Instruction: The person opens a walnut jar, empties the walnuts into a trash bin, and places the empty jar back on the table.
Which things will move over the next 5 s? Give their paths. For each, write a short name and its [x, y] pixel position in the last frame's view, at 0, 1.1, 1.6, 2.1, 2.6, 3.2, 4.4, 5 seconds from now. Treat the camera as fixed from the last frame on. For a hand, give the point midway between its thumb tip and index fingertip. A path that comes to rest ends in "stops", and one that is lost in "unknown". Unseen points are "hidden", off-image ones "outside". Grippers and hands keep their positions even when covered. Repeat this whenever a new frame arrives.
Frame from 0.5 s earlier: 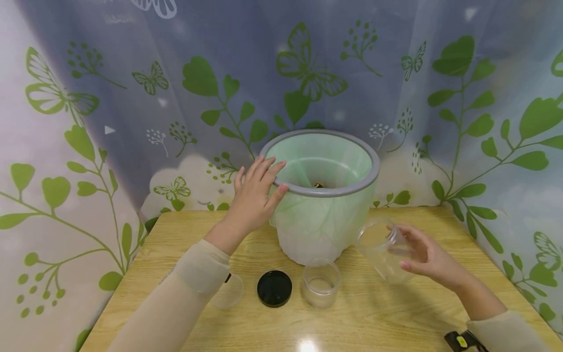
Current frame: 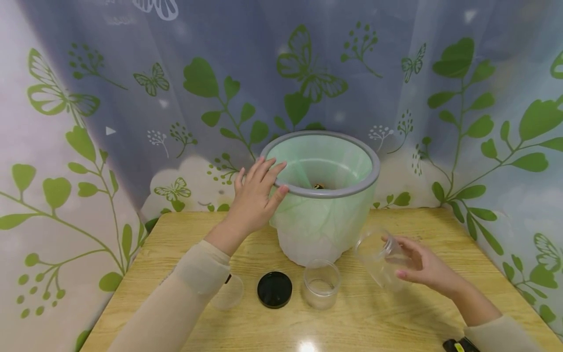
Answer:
large clear plastic jar: [384, 259] [379, 269] [376, 273] [374, 274] [375, 276] [378, 278] [376, 278] [374, 278]
right hand: [385, 249] [381, 258] [377, 261] [375, 263] [378, 266] [380, 267] [376, 268] [375, 268]

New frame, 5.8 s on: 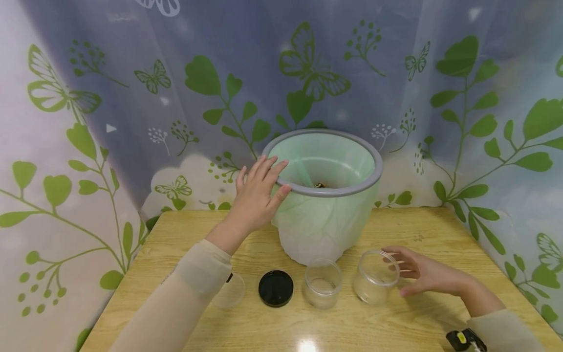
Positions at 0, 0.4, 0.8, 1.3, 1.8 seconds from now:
right hand: [385, 262] [390, 255] [395, 248] [397, 242] [401, 229]

